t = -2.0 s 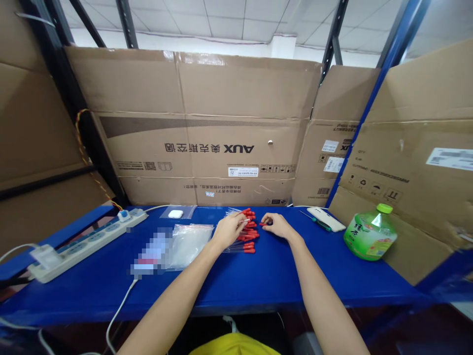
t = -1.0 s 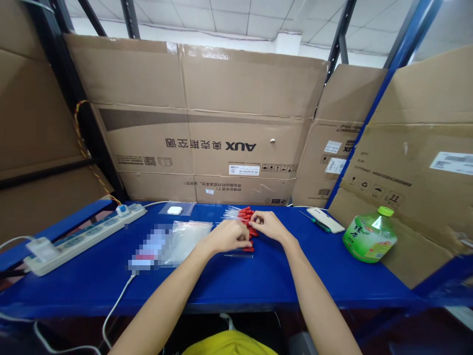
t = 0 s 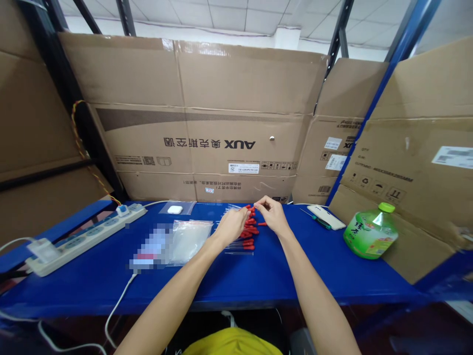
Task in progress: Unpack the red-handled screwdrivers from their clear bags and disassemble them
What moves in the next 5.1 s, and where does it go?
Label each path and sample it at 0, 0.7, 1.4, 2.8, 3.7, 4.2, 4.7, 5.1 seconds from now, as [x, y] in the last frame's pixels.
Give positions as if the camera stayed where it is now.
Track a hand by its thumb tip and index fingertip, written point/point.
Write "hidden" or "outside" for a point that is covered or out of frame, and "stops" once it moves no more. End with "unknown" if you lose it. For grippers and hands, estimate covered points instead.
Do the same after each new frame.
red-handled screwdriver: hidden hidden hidden [258, 214] [260, 212] [262, 211] [272, 206] hidden
left hand: [249, 214]/[247, 219] [243, 207]/[245, 208] [252, 216]/[252, 226] [255, 216]/[249, 227] [259, 215]/[254, 227] [261, 214]/[255, 226] [249, 214]/[249, 217] [230, 203]/[230, 203]
right hand: [256, 203]/[257, 207] [251, 207]/[254, 208] [256, 202]/[258, 217] unknown

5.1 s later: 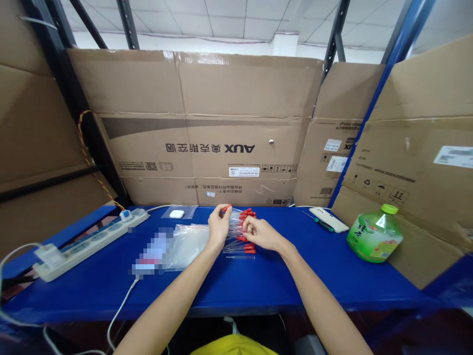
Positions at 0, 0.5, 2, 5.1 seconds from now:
left hand: [231, 207]/[231, 207] [235, 212]/[235, 210] [240, 220]/[243, 218] [240, 195]/[238, 205]
right hand: [246, 235]/[244, 233] [240, 256]/[242, 253] [249, 242]/[252, 243] [279, 191]/[280, 191]

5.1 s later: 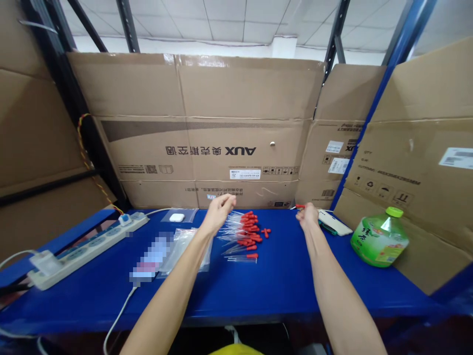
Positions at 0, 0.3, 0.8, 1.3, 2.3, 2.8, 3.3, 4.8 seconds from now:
red-handled screwdriver: [299, 207] [262, 208] [259, 212] [260, 210] [250, 205] [249, 203] hidden hidden
left hand: [240, 195]/[238, 205] [252, 208]/[252, 210] [258, 214]/[254, 225] [261, 213]/[256, 224] [251, 213]/[250, 221] [234, 204]/[232, 197] [246, 215]/[244, 219] [247, 214]/[244, 224]
right hand: [279, 191]/[280, 191] [266, 193]/[268, 207] [259, 196]/[262, 212] [263, 195]/[266, 208] [250, 204]/[253, 210] [253, 207]/[248, 208] [249, 216]/[245, 219] [251, 214]/[247, 217]

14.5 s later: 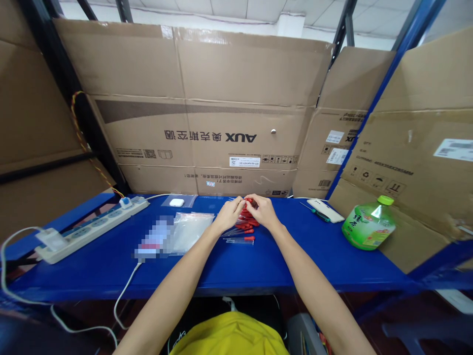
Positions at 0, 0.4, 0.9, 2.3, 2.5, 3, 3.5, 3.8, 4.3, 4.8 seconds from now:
red-handled screwdriver: hidden hidden hidden hidden hidden [275, 191] [266, 205] [264, 213] [258, 215] [252, 232]
left hand: [245, 202]/[245, 208] [245, 202]/[245, 210] [247, 202]/[245, 212] [250, 202]/[249, 212] [251, 202]/[248, 213] [249, 200]/[244, 212] [254, 228]/[251, 228] [249, 237]/[248, 233] [245, 235]/[246, 232] [248, 237]/[246, 229]
right hand: [248, 203]/[244, 201] [248, 204]/[244, 198] [249, 205]/[245, 205] [252, 204]/[247, 206] [252, 201]/[249, 204] [276, 187]/[274, 188] [267, 206]/[266, 205] [265, 212]/[264, 213] [257, 216]/[261, 220] [255, 237]/[254, 235]

